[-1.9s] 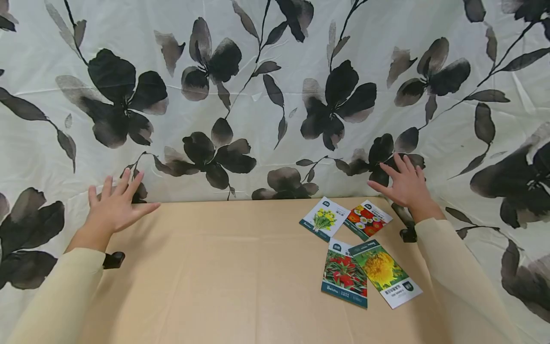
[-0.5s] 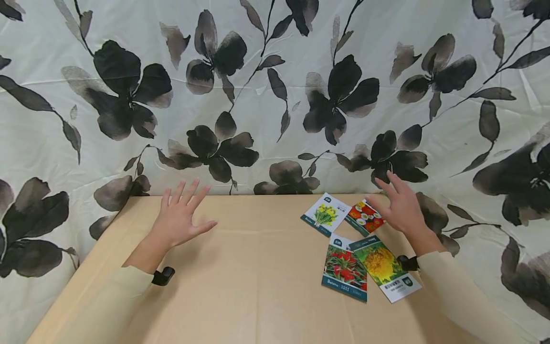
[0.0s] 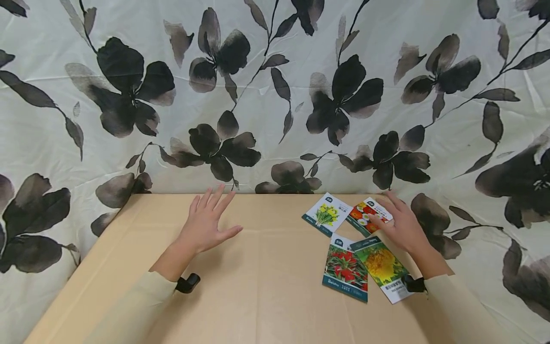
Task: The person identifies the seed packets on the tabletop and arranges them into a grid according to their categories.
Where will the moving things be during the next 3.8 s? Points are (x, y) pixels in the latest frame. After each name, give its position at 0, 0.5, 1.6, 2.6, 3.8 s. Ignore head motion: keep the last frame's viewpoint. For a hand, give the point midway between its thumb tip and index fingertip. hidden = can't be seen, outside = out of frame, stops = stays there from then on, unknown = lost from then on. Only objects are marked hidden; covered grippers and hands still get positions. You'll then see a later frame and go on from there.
left hand: (235, 211) (270, 231) (343, 268) (362, 275) (364, 276)
right hand: (374, 210) (370, 237) (369, 262) stops

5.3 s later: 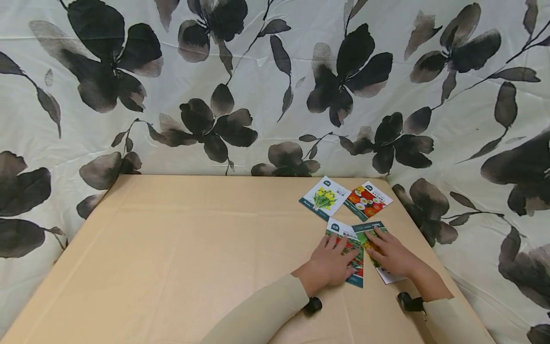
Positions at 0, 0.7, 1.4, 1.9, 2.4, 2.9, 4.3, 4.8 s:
seed packet with red flowers and green leaves: (344, 252) (331, 254) (318, 256) (301, 256) (282, 257) (262, 259) (231, 258) (224, 258)

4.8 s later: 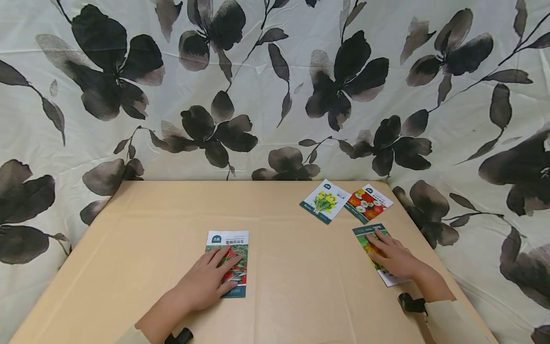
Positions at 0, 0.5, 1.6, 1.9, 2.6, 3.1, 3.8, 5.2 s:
seed packet with yellow sunflowers: hidden hidden (380, 254) (378, 254) (376, 256) (377, 254) (372, 253) (355, 251)

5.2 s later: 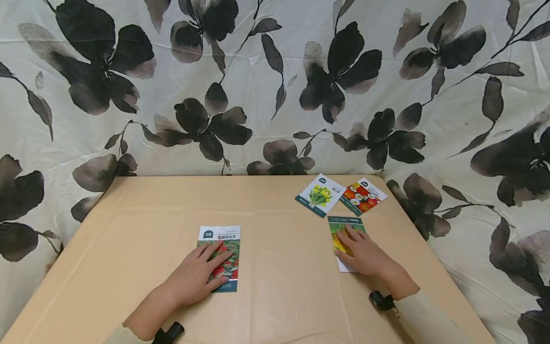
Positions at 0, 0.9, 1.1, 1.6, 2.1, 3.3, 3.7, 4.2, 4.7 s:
seed packet with yellow sunflowers: (350, 244) (335, 244) (331, 244) (322, 247) (310, 252) (292, 255) stops
right hand: (336, 245) (321, 244) (316, 245) (305, 248) (294, 253) (274, 257) (272, 256) (273, 257) (276, 246)

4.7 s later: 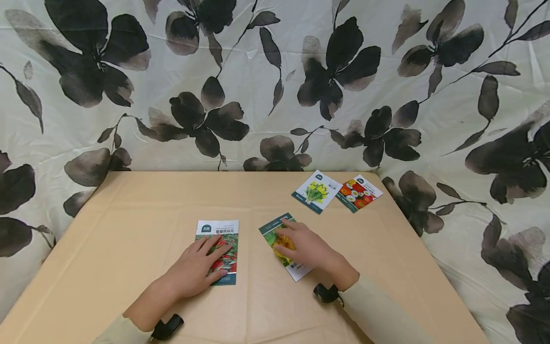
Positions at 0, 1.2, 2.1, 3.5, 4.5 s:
right hand: (273, 242) (270, 247) (270, 251) (269, 257) unknown

